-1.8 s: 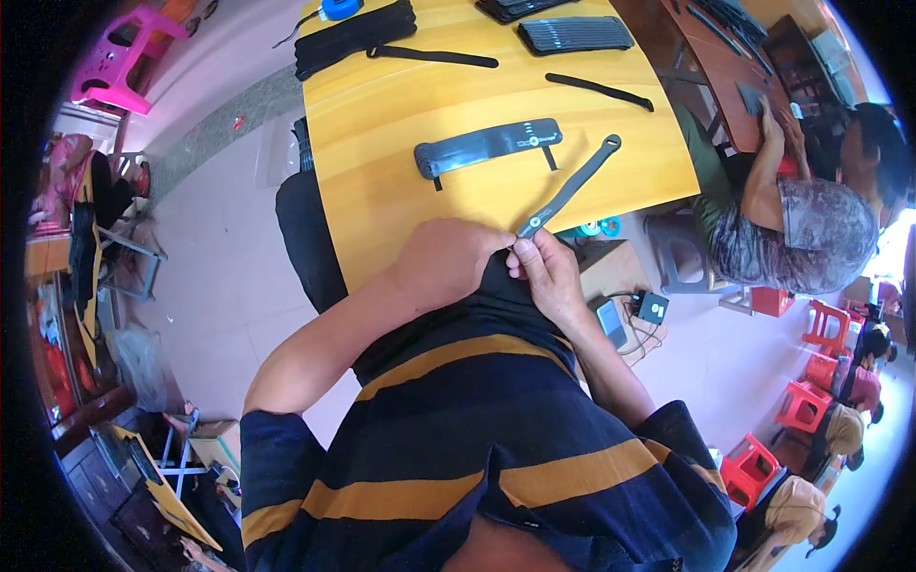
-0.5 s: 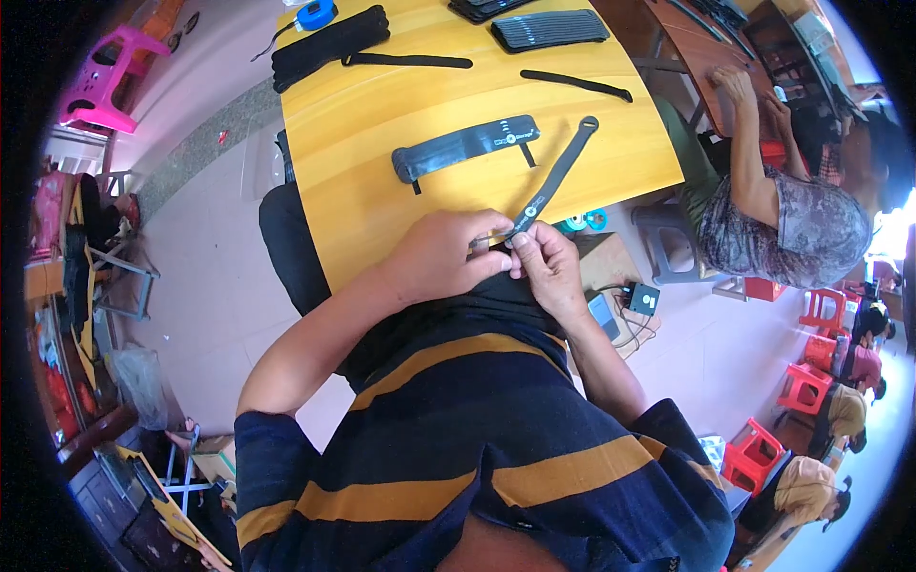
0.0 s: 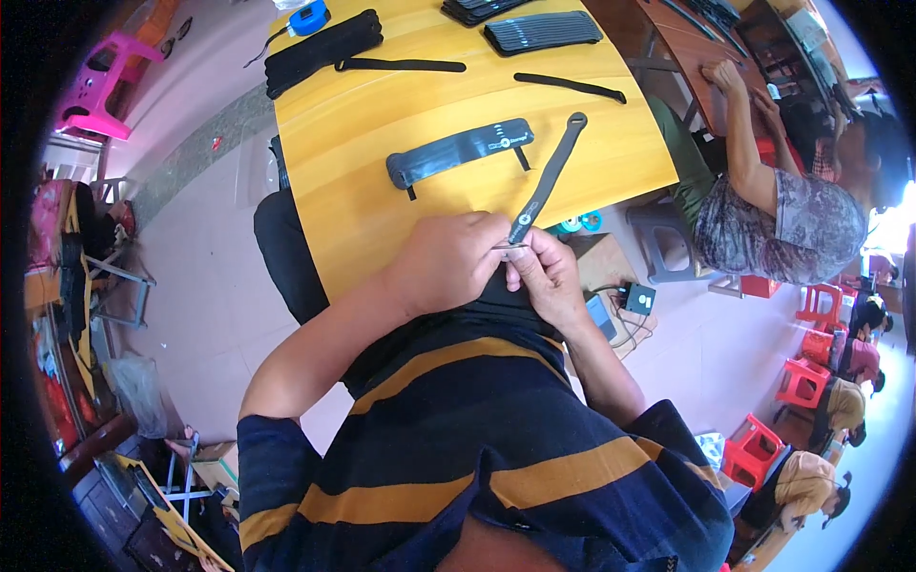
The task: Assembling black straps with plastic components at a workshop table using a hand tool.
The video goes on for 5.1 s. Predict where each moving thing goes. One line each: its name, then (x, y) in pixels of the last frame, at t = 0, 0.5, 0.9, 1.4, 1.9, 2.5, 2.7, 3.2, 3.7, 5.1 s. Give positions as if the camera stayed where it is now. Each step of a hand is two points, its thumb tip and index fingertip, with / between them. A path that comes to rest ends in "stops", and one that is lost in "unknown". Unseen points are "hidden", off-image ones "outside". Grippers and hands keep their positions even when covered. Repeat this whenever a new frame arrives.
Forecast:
black strap with logo sleeve and end loop: (548, 179) (522, 185) (561, 290) (554, 271) (577, 240) (670, 244) (590, 257) (522, 290) (529, 280) (528, 257)
plain black strap with end loop: hidden hidden (372, 178) hidden hidden (212, 100) (273, 100) (688, 129) (600, 126) (592, 126)
metal hand tool with yellow handle: (504, 247) (503, 253) (261, 185) (416, 246) (548, 301) (148, 185) (192, 125) (660, 88) (536, 88) (481, 271)
left hand: (501, 252)/(493, 247) (515, 265)/(505, 263) (240, 125)/(244, 131) (373, 191)/(384, 169) (565, 323)/(563, 271) (160, 132)/(171, 144) (230, 115)/(236, 138) (680, 116)/(660, 134) (553, 105)/(545, 113) (517, 287)/(513, 268)
right hand: (511, 245)/(501, 255) (526, 261)/(513, 282) (649, 356)/(645, 356) (636, 331)/(632, 345) (579, 307)/(594, 330) (704, 315)/(692, 325) (659, 316)/(645, 330) (586, 332)/(584, 350) (584, 322)/(588, 338) (537, 253)/(525, 244)

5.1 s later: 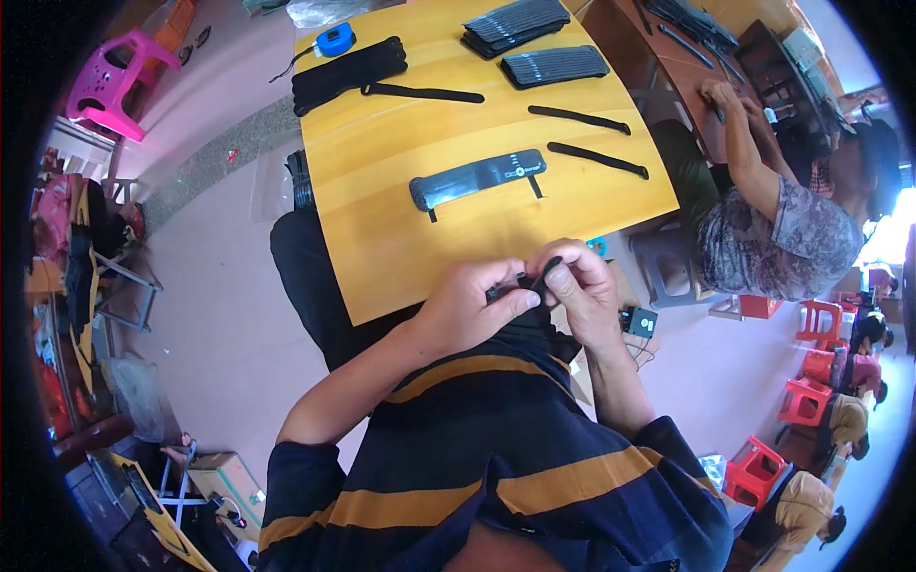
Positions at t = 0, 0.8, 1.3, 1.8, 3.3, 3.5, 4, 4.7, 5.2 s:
black strap with logo sleeve and end loop: (541, 277) (544, 228) (529, 230) (536, 229) (546, 222) (546, 221) (545, 222) (532, 229) (528, 224)
metal hand tool with yellow handle: (497, 290) (475, 249) (477, 246) (487, 242) (493, 236) (493, 236) (492, 235) (468, 240) (464, 247)
left hand: (530, 305)/(526, 288) (461, 265)/(455, 254) (467, 252)/(460, 255) (463, 256)/(461, 251) (472, 249)/(473, 241) (470, 249)/(471, 242) (468, 247)/(472, 243) (457, 247)/(455, 244) (452, 257)/(441, 259)
right hand: (550, 273)/(539, 265) (506, 249)/(500, 242) (518, 240)/(516, 230) (515, 244)/(514, 233) (506, 240)/(510, 237) (507, 239)/(510, 236) (506, 239)/(504, 232) (505, 241)/(503, 231) (490, 245)/(491, 237)

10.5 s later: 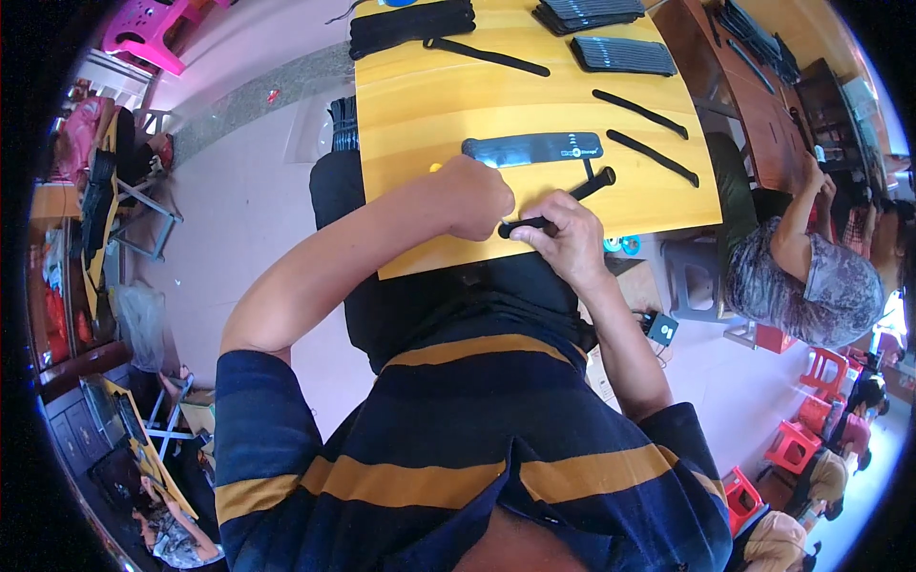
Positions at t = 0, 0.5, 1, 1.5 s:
left hand: (475, 219)/(478, 218) (489, 233)/(474, 224) (509, 255)/(471, 229) (508, 255)/(469, 229)

